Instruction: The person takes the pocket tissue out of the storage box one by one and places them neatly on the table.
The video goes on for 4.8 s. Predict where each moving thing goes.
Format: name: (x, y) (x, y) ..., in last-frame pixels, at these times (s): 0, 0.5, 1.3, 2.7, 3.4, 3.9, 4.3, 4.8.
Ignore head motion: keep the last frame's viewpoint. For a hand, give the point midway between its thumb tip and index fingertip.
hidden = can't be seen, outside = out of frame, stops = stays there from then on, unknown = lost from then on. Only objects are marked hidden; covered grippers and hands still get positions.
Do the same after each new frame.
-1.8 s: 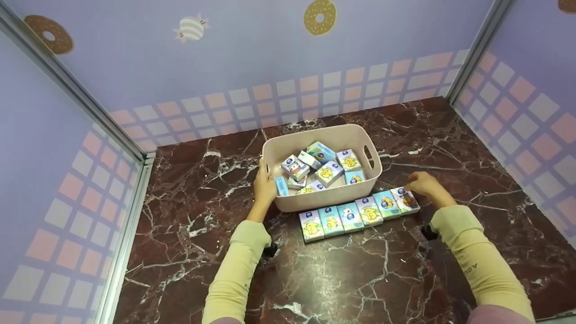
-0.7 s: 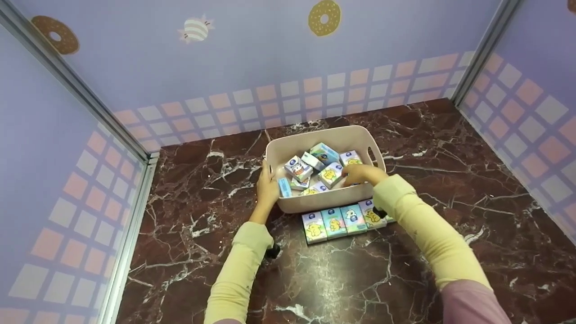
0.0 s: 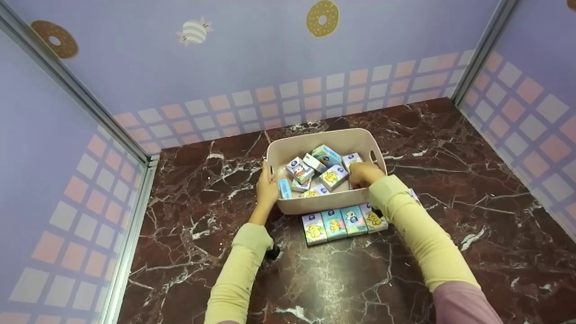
blue pocket tissue pack: hidden (354, 178) (393, 166) hidden (427, 198) stops
right hand: (354, 180) (347, 170) (383, 149) unknown

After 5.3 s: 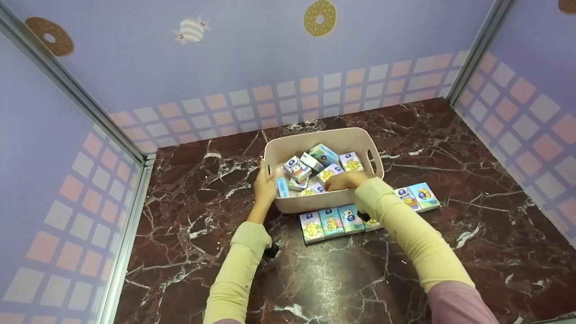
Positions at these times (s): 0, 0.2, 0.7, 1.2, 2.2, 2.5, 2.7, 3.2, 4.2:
lilac tissue pack with yellow cartoon: (312, 190) (309, 189) (301, 189) (303, 185) (378, 182) (411, 205) (426, 220) (431, 228) (430, 224)
right hand: (323, 189) (317, 190) (302, 186) (306, 177) (375, 166) (404, 189) (416, 203) (425, 213) (422, 217)

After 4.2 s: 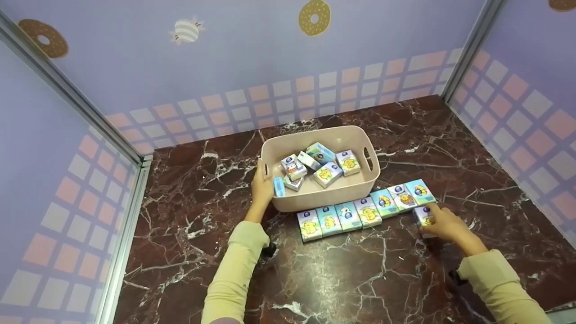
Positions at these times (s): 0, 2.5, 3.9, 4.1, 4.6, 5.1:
lilac tissue pack with yellow cartoon: (327, 174) (324, 175) (323, 180) (320, 178) (330, 162) (367, 181)
right hand: (419, 214) (321, 177) (322, 176) (319, 175) (327, 160) (363, 177)

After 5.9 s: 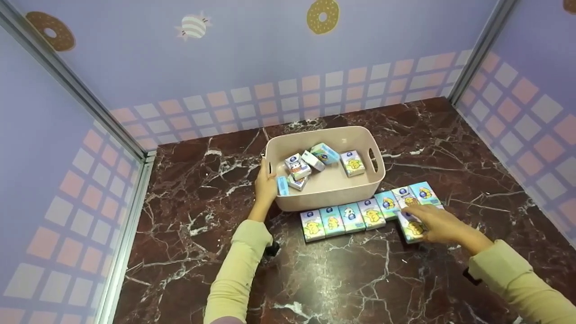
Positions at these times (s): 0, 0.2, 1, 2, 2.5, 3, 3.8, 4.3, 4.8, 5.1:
right hand: (408, 220) (407, 224) (410, 218) (345, 155) (346, 159) (347, 160) (346, 171) (343, 167) (347, 171) (344, 162)

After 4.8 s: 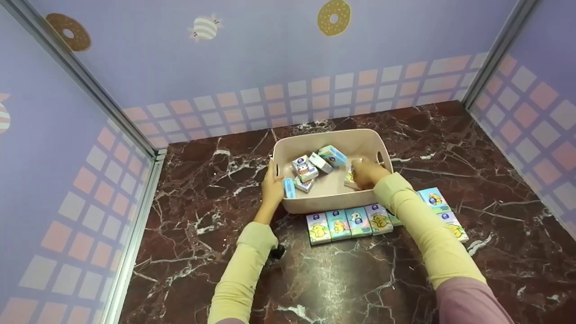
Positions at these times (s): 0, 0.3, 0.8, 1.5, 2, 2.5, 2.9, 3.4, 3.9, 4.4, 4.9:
lilac tissue pack with yellow cartoon: (354, 176) (353, 169) (364, 157) (392, 216) (403, 243) (407, 242) (405, 244) (409, 241) stops
right hand: (355, 175) (352, 165) (363, 155) (392, 213) (402, 240) (405, 241) (393, 244) (399, 242) (370, 184) (332, 143) (334, 141)

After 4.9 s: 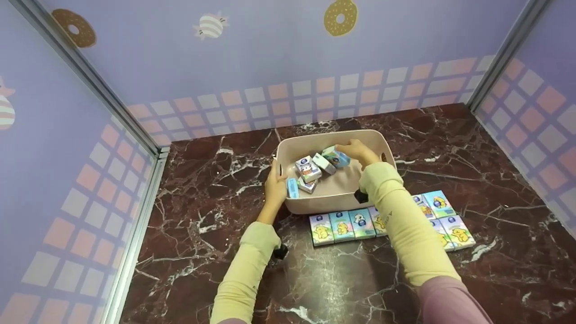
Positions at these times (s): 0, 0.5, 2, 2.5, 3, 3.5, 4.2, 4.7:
blue pocket tissue pack: (337, 157) (331, 156) (331, 153) (354, 173) (368, 225) (381, 252) (386, 250) (387, 248)
right hand: (338, 141) (324, 148) (327, 148) (344, 169) (360, 221) (372, 249) (379, 248) (384, 246)

